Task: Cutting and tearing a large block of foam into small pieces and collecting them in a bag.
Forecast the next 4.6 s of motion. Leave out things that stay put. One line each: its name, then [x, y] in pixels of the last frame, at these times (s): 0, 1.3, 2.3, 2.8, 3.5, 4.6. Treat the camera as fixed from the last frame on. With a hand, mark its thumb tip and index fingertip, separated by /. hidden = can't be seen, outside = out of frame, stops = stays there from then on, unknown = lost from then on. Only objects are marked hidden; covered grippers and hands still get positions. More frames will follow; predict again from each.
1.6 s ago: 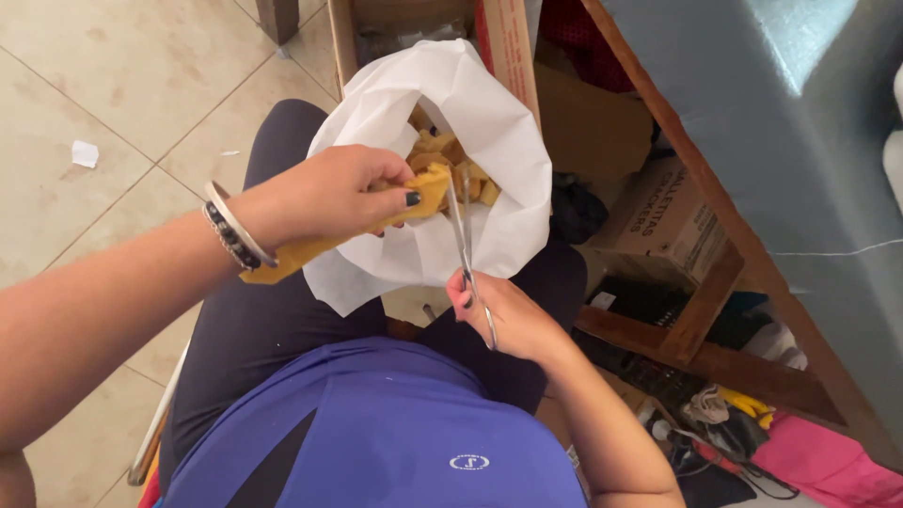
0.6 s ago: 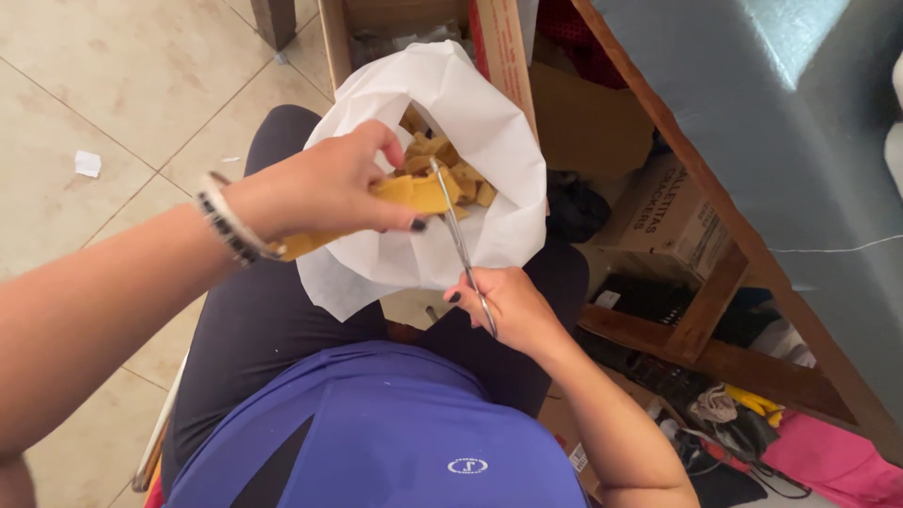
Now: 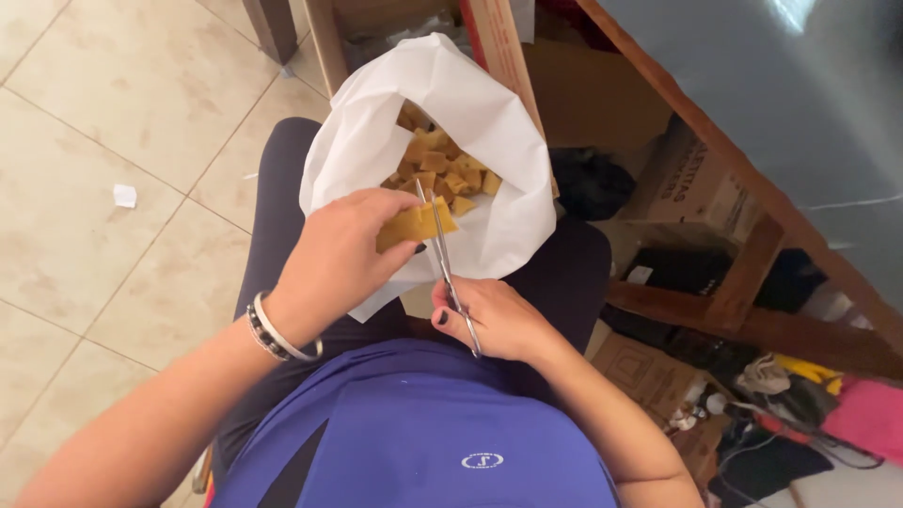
metal scissors: [446, 271] [438, 257] [438, 261] [444, 251] [475, 272] [446, 258]
yellow foam strip: [409, 226] [411, 212] [417, 210] [407, 189] [441, 188] [404, 201]
left hand: [410, 245]/[415, 202] [393, 235]/[405, 200] [415, 234]/[415, 193] [397, 243]/[350, 160] [422, 193]/[430, 171] [377, 203]/[391, 170]
right hand: [430, 310]/[440, 313] [424, 287]/[431, 307] [426, 287]/[431, 313] [430, 279]/[439, 307] [463, 297]/[460, 326] [434, 284]/[437, 303]

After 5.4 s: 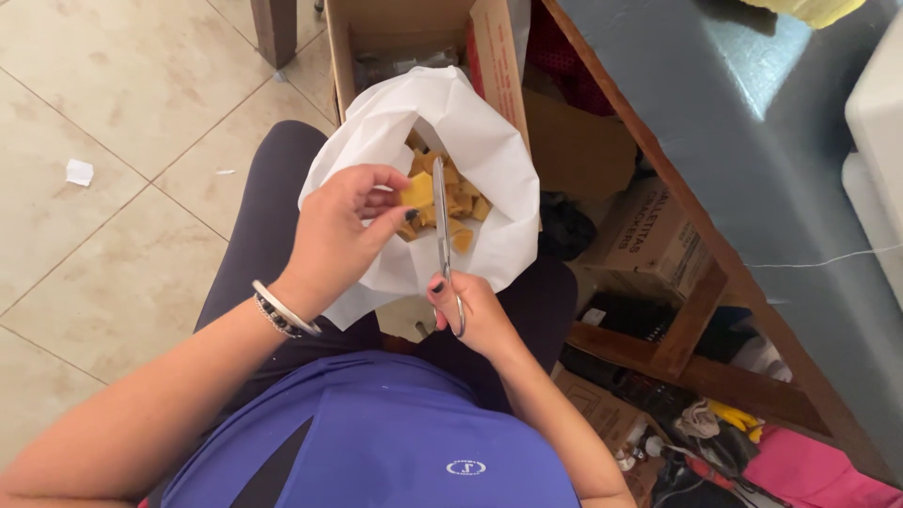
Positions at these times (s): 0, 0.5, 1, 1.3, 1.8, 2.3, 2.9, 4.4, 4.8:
metal scissors: [444, 251] [441, 258] [433, 266] [468, 281] [518, 294] [617, 317] [586, 289] [543, 357] [467, 327]
white fabric bag: [423, 190] [423, 190] [423, 190] [423, 190] [425, 196] [446, 201] [454, 205] [669, 457] [669, 457]
large yellow foam block: [807, 10] [807, 10] hidden hidden hidden hidden hidden [413, 25] [295, 180]
left hand: [406, 211]/[403, 183] [412, 209]/[409, 180] [424, 226]/[404, 185] [426, 207]/[410, 182] [470, 224]/[469, 221] [457, 205]/[458, 200] [418, 288]/[428, 258] [528, 208]/[532, 138] [480, 260]/[469, 242]
right hand: [429, 278]/[434, 319] [423, 287]/[431, 322] [423, 290]/[424, 324] [453, 311]/[449, 318] [491, 282]/[528, 280] [547, 292]/[581, 303] [538, 286]/[567, 294] [531, 421]/[508, 370] [423, 357]/[460, 307]

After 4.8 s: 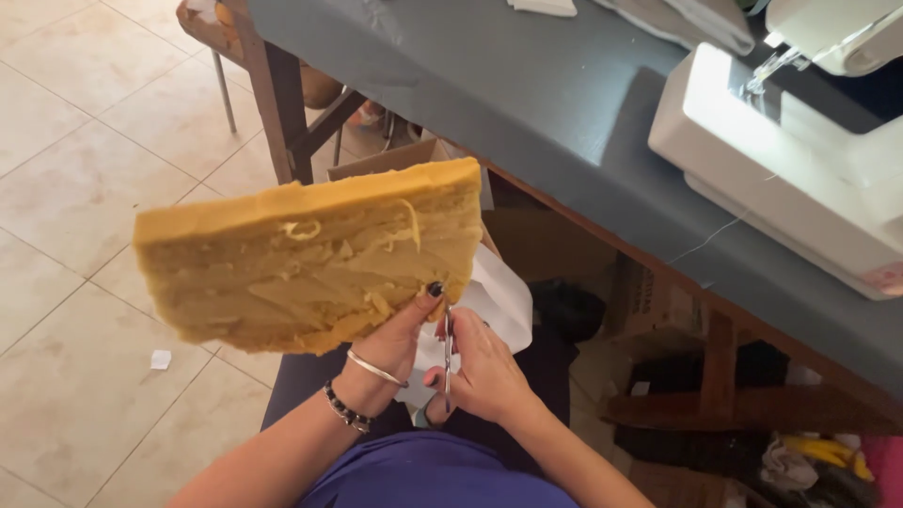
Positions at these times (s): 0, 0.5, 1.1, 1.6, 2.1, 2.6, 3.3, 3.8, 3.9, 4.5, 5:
metal scissors: [449, 346] [453, 308] [466, 313] [464, 330] [470, 343] [480, 336] [440, 292] [428, 304] [425, 292] [481, 319] [530, 344]
large yellow foam block: [310, 258] [306, 242] [319, 255] [362, 286] [352, 346] [346, 337] [338, 330] [323, 353] [318, 349] [308, 336] [456, 121]
yellow foam strip: hidden hidden hidden hidden hidden hidden hidden hidden hidden [445, 321] [460, 166]
left hand: [434, 284]/[426, 278] [436, 272]/[427, 245] [442, 304]/[442, 278] [397, 291]/[381, 217] [422, 312]/[397, 286] [421, 287]/[407, 277] [415, 301]/[447, 234] [409, 312]/[438, 251] [410, 310]/[437, 243] [374, 316]/[412, 321] [438, 110]/[486, 59]
right hand: [417, 369]/[444, 338] [423, 342]/[448, 342] [433, 336]/[456, 342] [445, 354]/[479, 346] [451, 368]/[481, 342] [456, 364]/[483, 351] [449, 346]/[464, 346] [439, 345]/[449, 325] [444, 339]/[453, 326] [446, 355]/[459, 352] [506, 368]/[525, 374]

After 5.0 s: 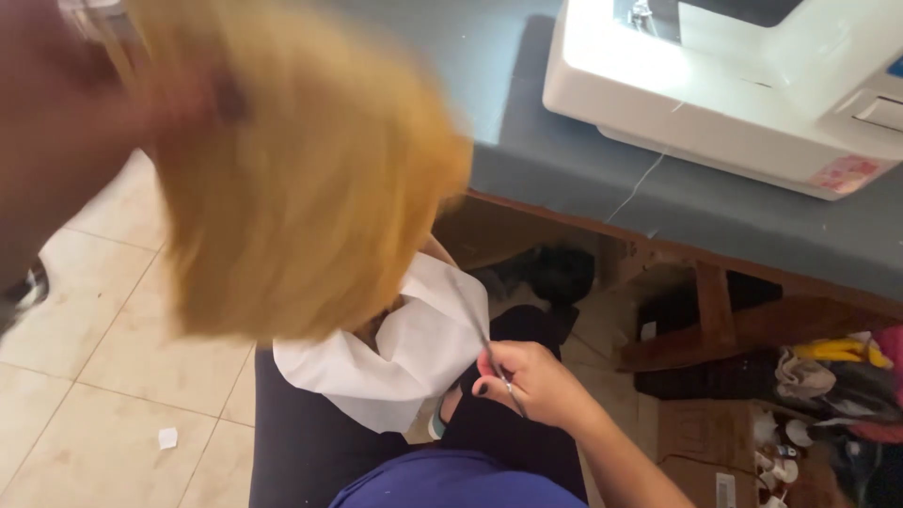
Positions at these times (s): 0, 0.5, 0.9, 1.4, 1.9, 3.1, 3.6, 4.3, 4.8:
metal scissors: [490, 353] [510, 366] [481, 342] [443, 283] [418, 301] [392, 373] [402, 365] [395, 366] [395, 371]
large yellow foam block: [303, 169] [460, 22] [424, 105] stops
yellow foam strip: [342, 205] [298, 18] [277, 69] [380, 325] [333, 367] [293, 364] [312, 373] [316, 371] [326, 367]
left hand: [259, 173]/[289, 104] [340, 34]/[331, 29] [275, 177]/[293, 136] [384, 395]/[384, 381] [358, 384]/[350, 346] [322, 363]/[289, 348] [340, 371]/[314, 354] [347, 363]/[320, 347] [354, 373]/[317, 330]
right hand: [469, 386]/[492, 385] [492, 393]/[502, 401] [467, 371]/[462, 375] [395, 342]/[401, 331] [400, 372]/[408, 363] [389, 400]/[410, 417] [396, 402]/[416, 419] [393, 404]/[413, 421] [388, 410]/[410, 422]

